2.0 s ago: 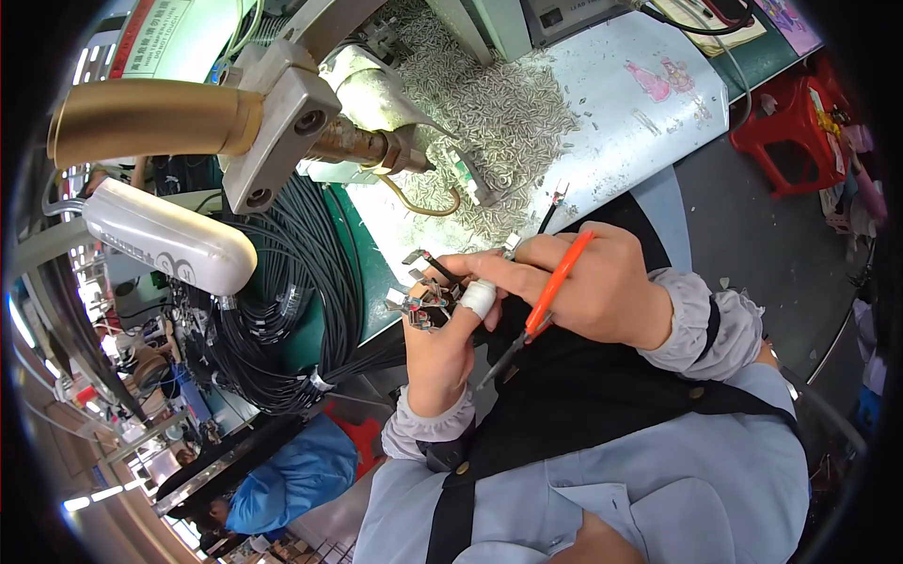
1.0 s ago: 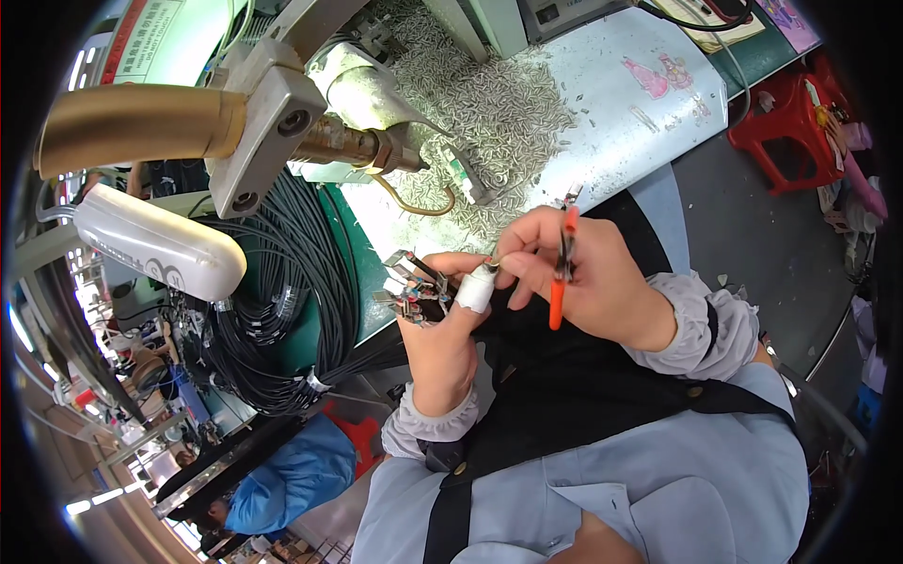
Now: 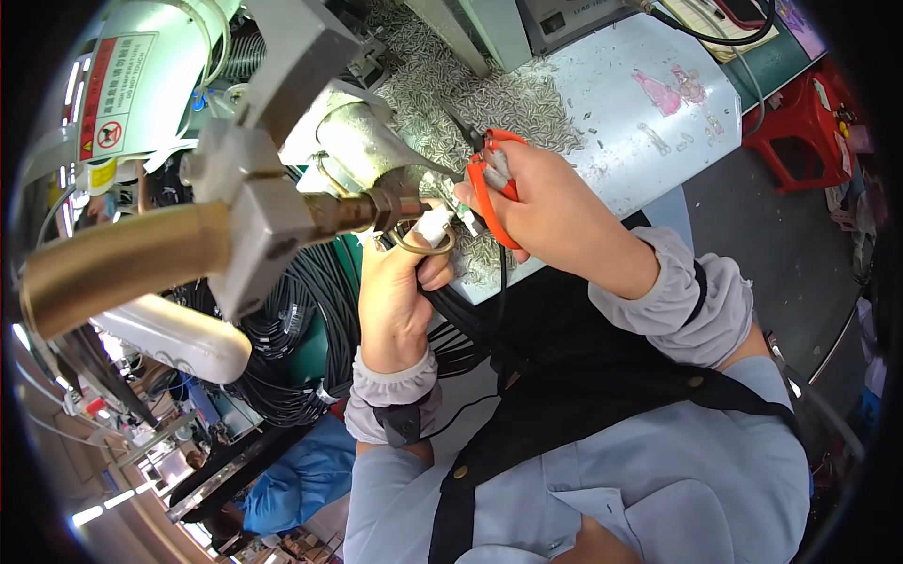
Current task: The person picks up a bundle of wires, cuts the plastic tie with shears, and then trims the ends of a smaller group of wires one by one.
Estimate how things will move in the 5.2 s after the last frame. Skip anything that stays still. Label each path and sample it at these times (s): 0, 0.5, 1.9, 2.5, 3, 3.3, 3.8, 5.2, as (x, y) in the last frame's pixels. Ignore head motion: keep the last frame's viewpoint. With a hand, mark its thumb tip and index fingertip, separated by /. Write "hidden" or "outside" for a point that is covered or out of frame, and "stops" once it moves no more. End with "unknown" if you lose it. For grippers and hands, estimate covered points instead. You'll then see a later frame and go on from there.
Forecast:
orange-handled shears: (484, 166) (483, 173) (549, 341) (558, 315) (529, 309) (548, 264) (483, 174) (544, 259)
bunch of black cables with metal connectors: (412, 265) (412, 266) (436, 327) (455, 341) (424, 337) (409, 271) (411, 265) (432, 326)
left hand: (428, 221)/(431, 208) (428, 227)/(435, 212) (472, 331)/(484, 273) (502, 315)/(483, 297) (469, 309)/(453, 296) (448, 255)/(446, 246) (427, 220)/(433, 214) (493, 323)/(493, 289)
right hand: (463, 192)/(488, 200) (467, 191)/(486, 195) (531, 284)/(513, 273) (521, 291)/(518, 282) (514, 325)/(552, 305) (515, 285)/(545, 277) (477, 194)/(493, 198) (517, 291)/(520, 286)

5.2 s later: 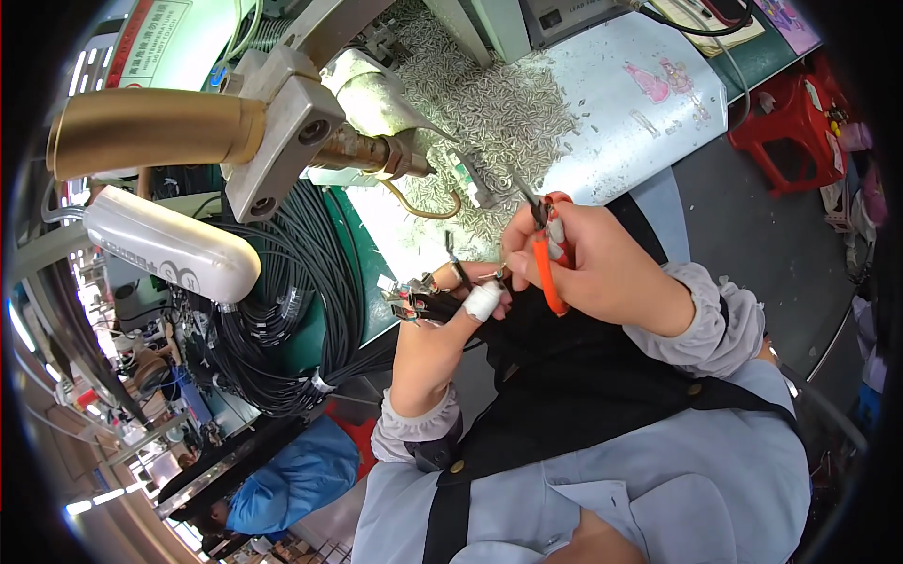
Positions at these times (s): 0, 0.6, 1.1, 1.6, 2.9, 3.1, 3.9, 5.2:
orange-handled shears: (545, 233) (552, 317) (556, 279) (529, 287) (483, 150) (518, 172) (564, 283) (507, 164)
bunch of black cables with metal connectors: (435, 300) (428, 326) (438, 322) (409, 305) (406, 232) (397, 250) (419, 309) (406, 231)
left hand: (495, 299)/(495, 266) (495, 294)/(483, 278) (497, 287)/(479, 270) (474, 283)/(462, 267) (436, 205)/(438, 194) (444, 227)/(447, 217) (481, 280)/(462, 248) (441, 199)/(443, 193)
right hand: (520, 264)/(522, 260) (517, 289)/(515, 269) (516, 274)/(513, 262) (518, 294)/(548, 283) (471, 171)/(487, 175) (497, 194)/(506, 194) (519, 267)/(508, 251) (481, 187)/(505, 191)

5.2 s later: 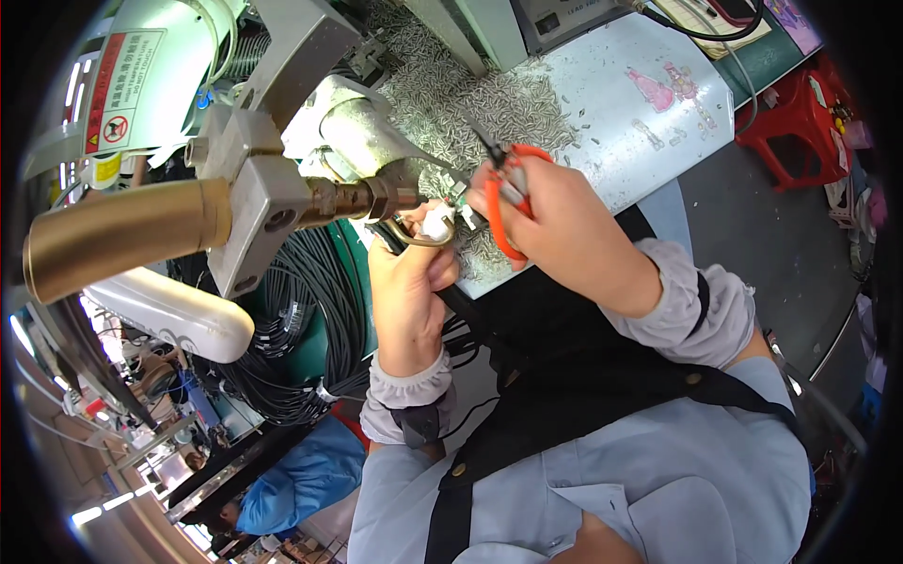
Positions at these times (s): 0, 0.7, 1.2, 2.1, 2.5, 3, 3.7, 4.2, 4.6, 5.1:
orange-handled shears: (504, 179) (479, 168) (523, 279) (540, 301) (555, 303) (527, 294) (478, 168) (481, 171) (527, 298) (575, 262)
bunch of black cables with metal connectors: (402, 250) (405, 254) (433, 310) (426, 329) (425, 304) (406, 319) (408, 254) (400, 250) (440, 306) (435, 314)
left hand: (437, 217)/(439, 209) (425, 212)/(435, 209) (478, 291)/(485, 268) (486, 302)/(476, 279) (482, 302)/(481, 282) (470, 286)/(457, 269) (427, 216)/(437, 205) (430, 218)/(436, 209) (487, 284)/(488, 269) (486, 307)/(484, 283)
right hand: (477, 204)/(502, 207) (476, 190)/(485, 187) (522, 242)/(519, 224) (506, 283)/(510, 269) (500, 281)/(511, 270) (515, 313)/(550, 296) (472, 186)/(490, 184) (477, 191)/(487, 188) (516, 254)/(506, 240) (525, 284)/(514, 275)

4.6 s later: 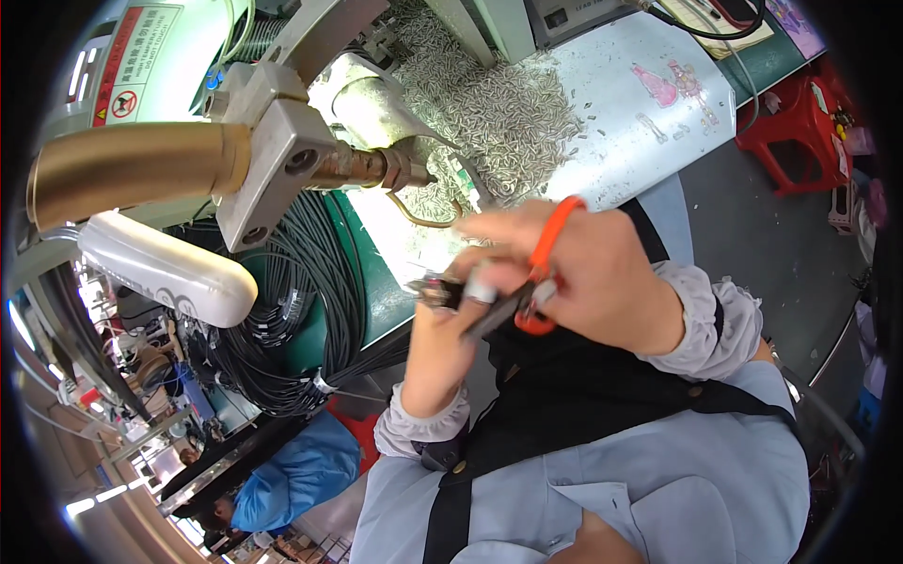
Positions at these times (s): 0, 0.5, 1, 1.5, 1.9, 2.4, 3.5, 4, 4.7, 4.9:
orange-handled shears: (533, 285) (581, 250) (549, 334) (551, 296) (570, 275) (549, 268) (493, 163) (529, 216) (549, 330) (570, 288)
bunch of black cables with metal connectors: (444, 293) (439, 301) (413, 311) (440, 331) (415, 314) (401, 256) (405, 237) (481, 298) (438, 311) (430, 309)
left hand: (491, 273)/(492, 258) (490, 296)/(488, 272) (482, 292)/(463, 275) (485, 292)/(472, 270) (488, 292)/(468, 271) (454, 244)/(450, 230) (436, 213)/(451, 210) (511, 287)/(527, 274) (497, 312)/(488, 265) (492, 302)/(473, 265)
right hand: (522, 241)/(512, 226) (531, 270)/(520, 261) (529, 283)/(510, 262) (518, 270)/(518, 265) (519, 289)/(533, 273) (523, 283)/(547, 274) (485, 182)/(495, 185) (491, 259)/(493, 254) (522, 281)/(514, 267) (529, 283)/(520, 264)

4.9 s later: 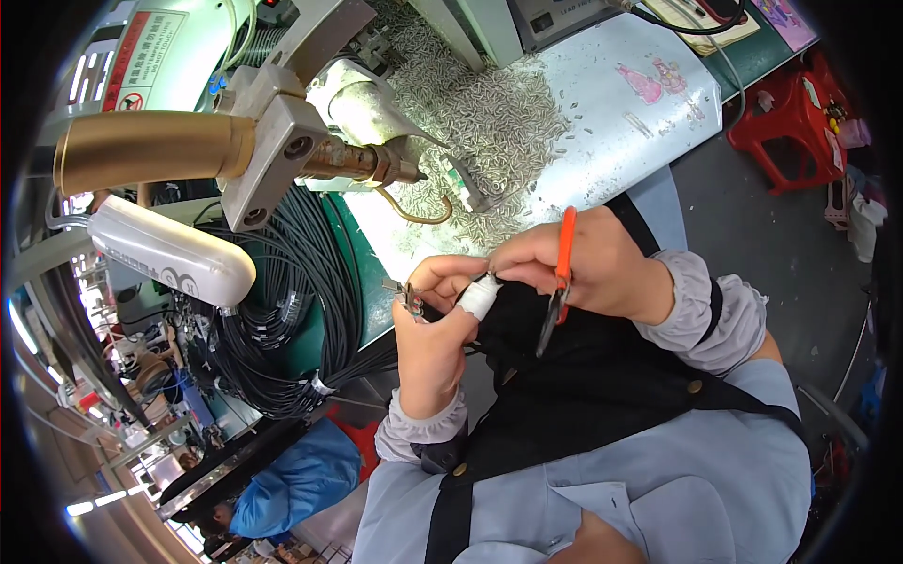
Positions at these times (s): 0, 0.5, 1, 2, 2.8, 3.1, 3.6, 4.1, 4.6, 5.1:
orange-handled shears: (560, 282) (558, 267) (538, 269) (477, 157) (523, 199) (474, 156) (472, 159) (504, 171) (525, 238) (539, 329)
bunch of black cables with metal connectors: (423, 306) (422, 321) (404, 280) (394, 232) (389, 258) (394, 228) (401, 236) (391, 245) (464, 306) (437, 304)
left hand: (484, 298)/(465, 262) (480, 292)/(462, 273) (457, 259)/(450, 243) (428, 204)/(433, 199) (438, 242)/(433, 227) (427, 199)/(429, 191) (422, 203)/(430, 197) (434, 227)/(440, 213) (514, 298)/(526, 269) (482, 295)/(487, 254)
right hand: (519, 279)/(510, 259) (502, 282)/(516, 264) (509, 288)/(530, 281) (464, 177)/(480, 181) (491, 212)/(495, 224) (467, 173)/(484, 179) (461, 176)/(490, 179) (479, 192)/(491, 191) (498, 279)/(480, 255) (519, 274)/(497, 262)

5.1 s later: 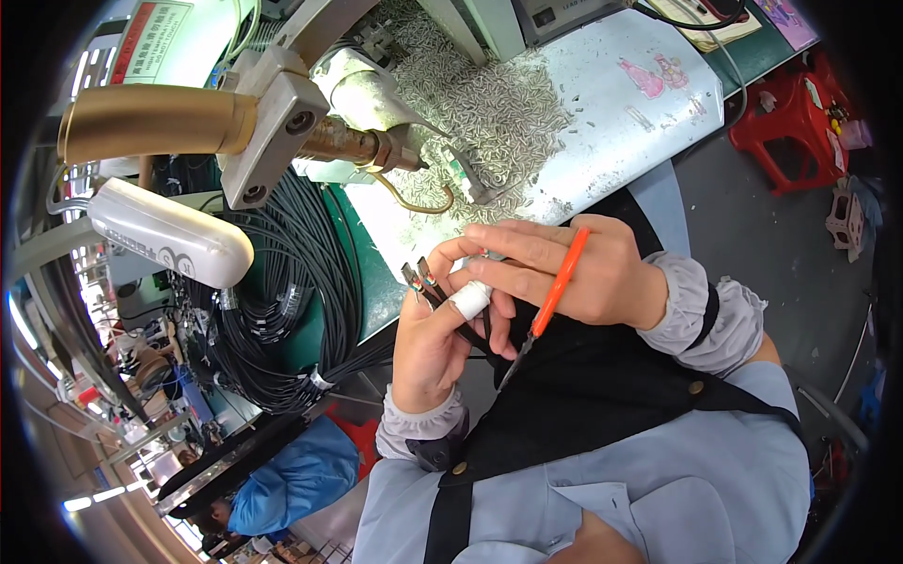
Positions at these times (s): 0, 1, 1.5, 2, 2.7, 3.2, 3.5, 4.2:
orange-handled shears: (540, 321) (525, 285) (500, 157) (479, 151) (504, 276) (537, 321) (541, 301) (551, 254)
bunch of black cables with metal connectors: (437, 296) (417, 327) (395, 222) (400, 229) (459, 286) (421, 313) (426, 308) (452, 316)
left hand: (483, 288)/(488, 247) (468, 281)/(455, 272) (435, 196)/(433, 190) (426, 201)/(426, 195) (492, 266)/(497, 245) (476, 283)/(470, 258) (481, 285)/(476, 255) (485, 284)/(479, 261)
right hand: (520, 266)/(498, 253) (509, 301)/(540, 280) (481, 175)/(500, 190) (468, 173)/(474, 178) (491, 258)/(491, 249) (523, 271)/(485, 251) (516, 263)/(497, 248) (509, 247)/(512, 244)

